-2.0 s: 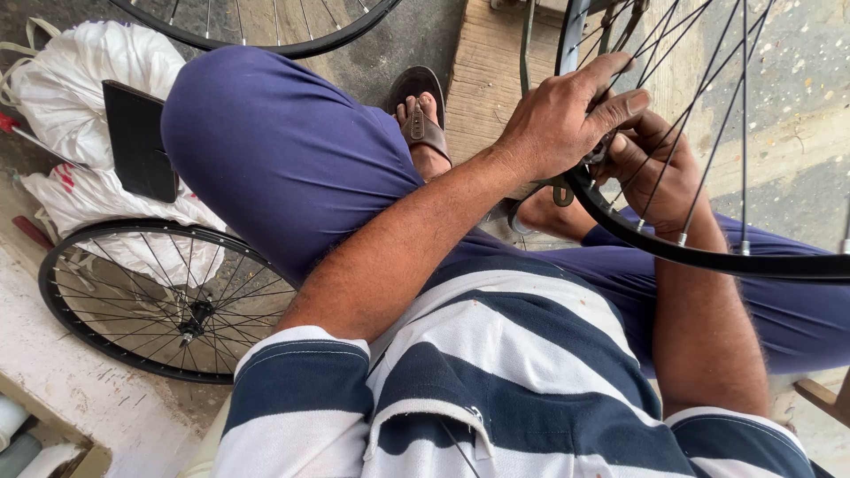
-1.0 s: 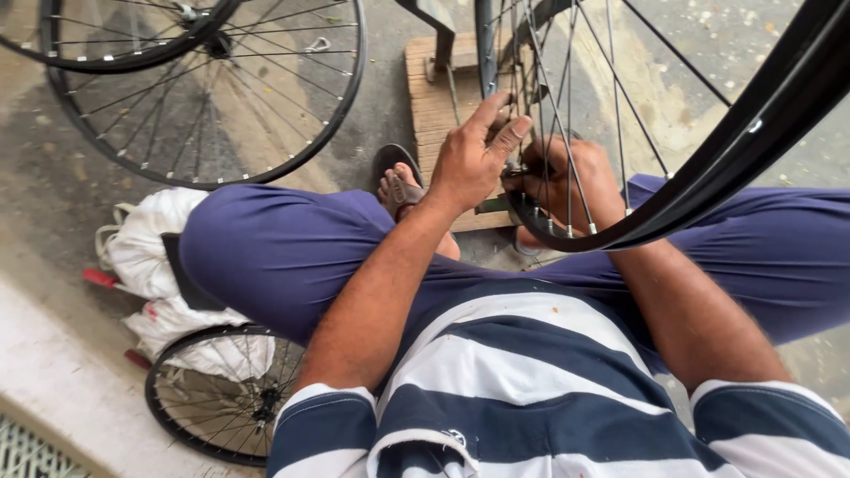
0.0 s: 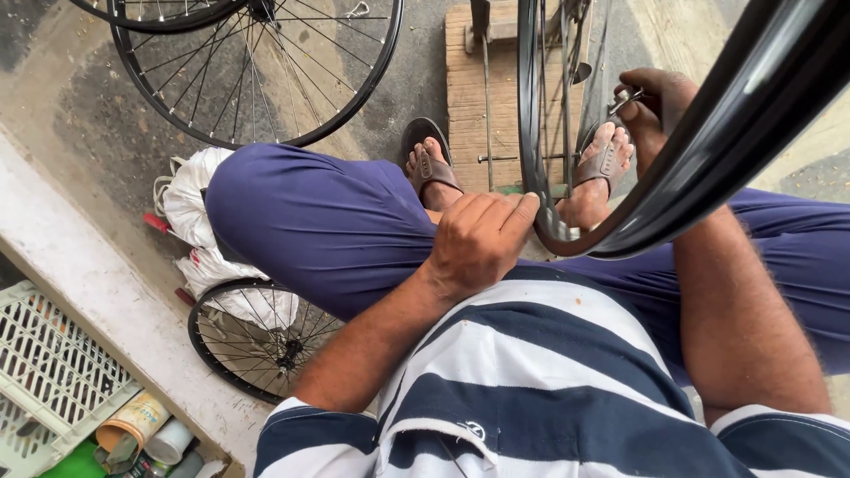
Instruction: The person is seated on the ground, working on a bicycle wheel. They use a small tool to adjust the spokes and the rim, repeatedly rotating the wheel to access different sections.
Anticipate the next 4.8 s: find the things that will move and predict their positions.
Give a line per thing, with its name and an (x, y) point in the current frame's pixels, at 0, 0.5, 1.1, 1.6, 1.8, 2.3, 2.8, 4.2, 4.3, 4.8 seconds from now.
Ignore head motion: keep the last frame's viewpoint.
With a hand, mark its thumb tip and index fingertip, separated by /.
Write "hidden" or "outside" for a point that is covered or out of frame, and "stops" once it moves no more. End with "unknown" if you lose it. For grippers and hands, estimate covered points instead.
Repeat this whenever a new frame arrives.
black spoked bicycle wheel: (651, 93) (623, 102) (661, 83) (668, 85) (663, 80) (644, 87) (648, 79) (650, 52) (644, 51) (655, 53)
round metal spoke wrench: (624, 101) (576, 131) (558, 143) (560, 144) (567, 147) (580, 178) (571, 172) (572, 178) (575, 193) (543, 110)
left hand: (531, 219)/(533, 194) (549, 260)/(534, 224) (583, 109)/(567, 66) (582, 107)/(566, 62) (585, 120)/(572, 86) (594, 125)/(576, 115) (569, 101)/(568, 102) (565, 187)/(598, 148) (559, 199)/(602, 166) (557, 127)/(553, 96)
right hand: (630, 105)/(636, 83) (582, 132)/(573, 116) (567, 143)/(573, 135) (542, 131)/(572, 117) (600, 110)/(577, 117) (581, 162)/(577, 140) (586, 166)/(576, 145) (597, 219)/(608, 208) (615, 219)/(619, 215) (595, 208)/(600, 201)

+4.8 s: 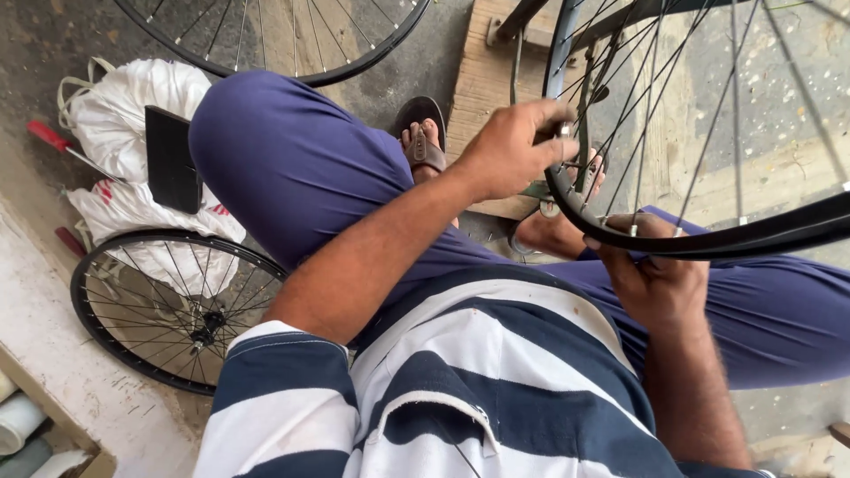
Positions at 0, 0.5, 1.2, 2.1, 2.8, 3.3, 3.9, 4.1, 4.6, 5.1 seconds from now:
black spoked bicycle wheel: (697, 106) (693, 112) (700, 112) (685, 136) (688, 138) (695, 132) (688, 142) (690, 139) (681, 141) (685, 145)
round metal spoke wrench: (564, 131) (565, 161) (578, 185) (579, 179) (578, 174) (589, 186) (581, 172) (575, 187) (563, 178) (567, 175)
left hand: (577, 151)/(575, 122) (579, 179)/(566, 164) (601, 152)/(566, 160) (617, 150)/(591, 67) (617, 155)/(595, 70) (628, 162)/(602, 78) (619, 156)/(595, 68) (620, 160)/(596, 75) (600, 126)/(590, 73) (603, 129)/(592, 79)
right hand: (602, 232)/(610, 226) (612, 235)/(610, 236) (588, 199)/(596, 172) (581, 176)/(584, 161) (596, 147)/(591, 165) (570, 201)/(582, 180) (623, 143)/(586, 149) (583, 187)/(577, 168) (568, 165)/(571, 156) (566, 154)/(566, 148)

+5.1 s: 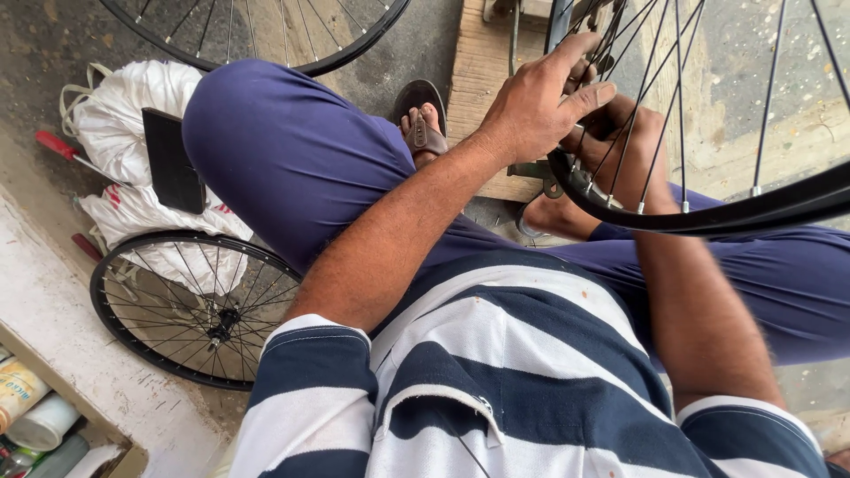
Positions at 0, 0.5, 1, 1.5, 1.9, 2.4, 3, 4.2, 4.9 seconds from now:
black spoked bicycle wheel: (704, 100) (707, 101) (704, 90) (699, 98) (701, 85) outside outside outside (667, 138)
round metal spoke wrench: (574, 143) (617, 183) (572, 136) (576, 133) (569, 144) (561, 131) (580, 168) (648, 97) (621, 109)
left hand: (610, 89)/(596, 34) (654, 114)/(630, 77) (593, 84)/(595, 66) (587, 96)/(596, 84) (584, 163)/(575, 135) (573, 155)/(580, 117) (592, 171)/(580, 153) (534, 206)/(541, 199) (545, 215)/(547, 196)
right hand: (571, 121)/(571, 114) (648, 188)/(615, 140) (584, 134)/(582, 119) (574, 140)/(580, 119) (596, 148)/(595, 125) (585, 204)/(611, 147) (604, 226)/(598, 206) (647, 129)/(659, 94) (622, 117)/(626, 90)

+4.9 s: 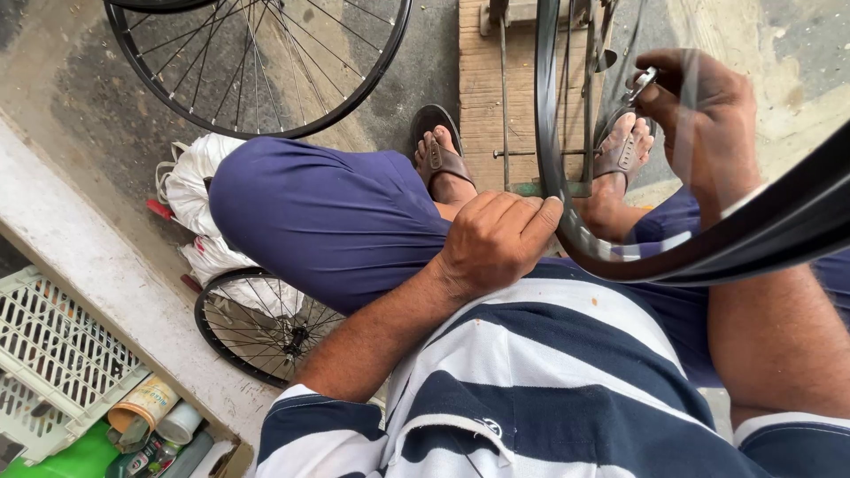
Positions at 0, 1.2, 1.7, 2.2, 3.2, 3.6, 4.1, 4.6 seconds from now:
black spoked bicycle wheel: (677, 119) (667, 137) (662, 139) (664, 139) (659, 90) (679, 73) (682, 78) (683, 81)
round metal spoke wrench: (641, 85) (653, 112) (605, 168) (610, 169) (584, 132) (569, 137) (570, 140) (575, 141)
left hand: (554, 217)/(553, 198) (494, 159)/(503, 163) (543, 251)/(532, 206) (559, 240)/(548, 212) (587, 79)/(549, 5) (596, 85)/(573, 15) stops
right hand: (645, 94)/(644, 64) (683, 88)/(652, 92) (593, 149)/(591, 155) (596, 146)/(587, 156) (589, 128)/(585, 110) (576, 134)/(575, 121) (577, 134)/(568, 118) (592, 135)/(573, 111)

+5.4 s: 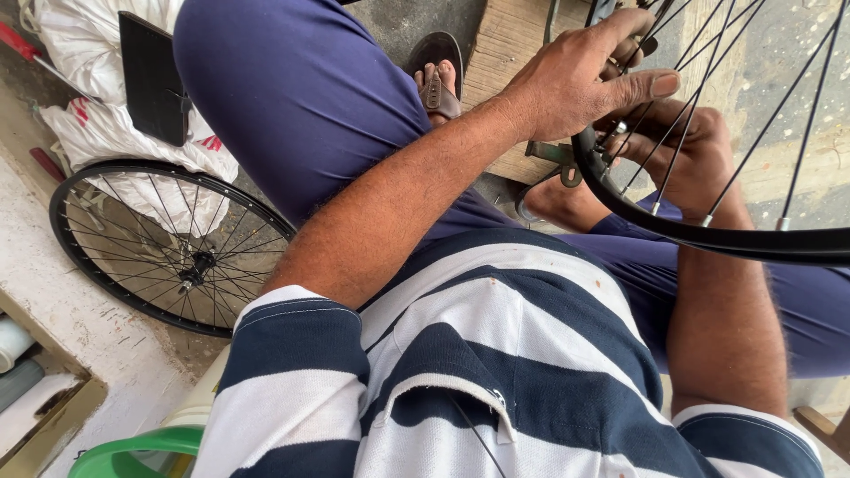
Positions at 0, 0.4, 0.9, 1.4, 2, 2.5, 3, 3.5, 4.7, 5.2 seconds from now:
round metal spoke wrench: (612, 135) (610, 128) (639, 168) (611, 128) (612, 135) (612, 130) (610, 121) (616, 128) (608, 137) (607, 122)
left hand: (664, 85)/(652, 20) (660, 88)/(642, 11) (699, 93)/outside (668, 90)/(652, 8) (667, 93)/(676, 3) (669, 92)/(667, 31) (669, 88)/(666, 28) (673, 97)/(666, 7) (643, 109)/(626, 93) (627, 149)/(601, 114)
right hand: (615, 134)/(614, 110) (590, 122)/(615, 105) (670, 177)/(646, 143) (616, 114)/(612, 88) (622, 128)/(623, 109) (620, 125)/(618, 112) (640, 74)/(621, 78) (618, 145)/(641, 124) (625, 126)/(635, 104) (646, 105)/(637, 104)

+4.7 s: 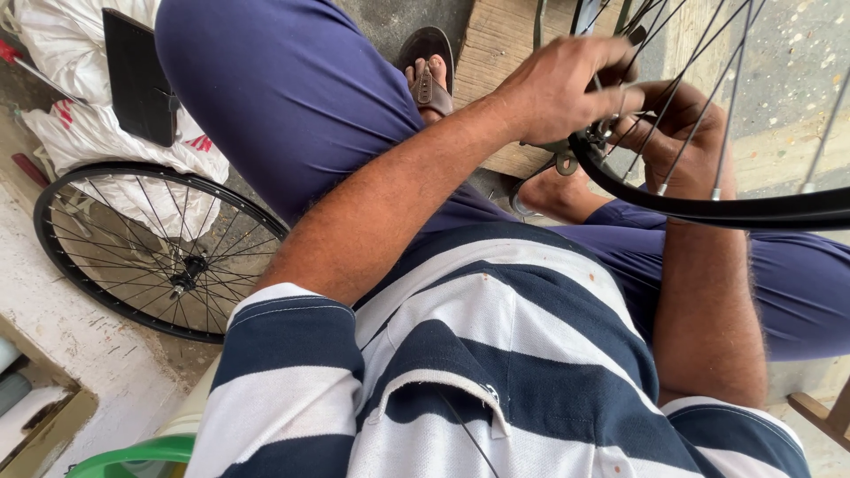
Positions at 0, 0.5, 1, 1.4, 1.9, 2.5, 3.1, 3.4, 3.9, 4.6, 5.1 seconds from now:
black spoked bicycle wheel: (717, 100) (717, 93) (792, 115) (759, 108) (722, 131) (736, 118) (723, 125) (722, 123) (742, 118) (731, 118) (751, 109)
round metal spoke wrench: (602, 130) (600, 116) (634, 109) (663, 102) (645, 103) (615, 113) (603, 112) (603, 113) (633, 152) (626, 121) (697, 182)
left hand: (635, 102)/(618, 86) (620, 142)/(594, 108) (714, 94)/(696, 83) (592, 188)/(626, 165) (575, 177)/(589, 152) (682, 56)/outside (648, 76)/outside (647, 76)/(648, 5) (708, 100)/outside (676, 81)/outside (789, 83)/outside
right hand: (618, 119)/(628, 97) (638, 98)/(629, 97) (613, 110)/(625, 100) (681, 97)/(692, 92) (670, 103)/(671, 99) (618, 119)/(626, 99) (607, 113)/(617, 104) (600, 112)/(611, 106) (646, 156)/(637, 112) (656, 79)/(620, 85) (737, 181)/(698, 134)

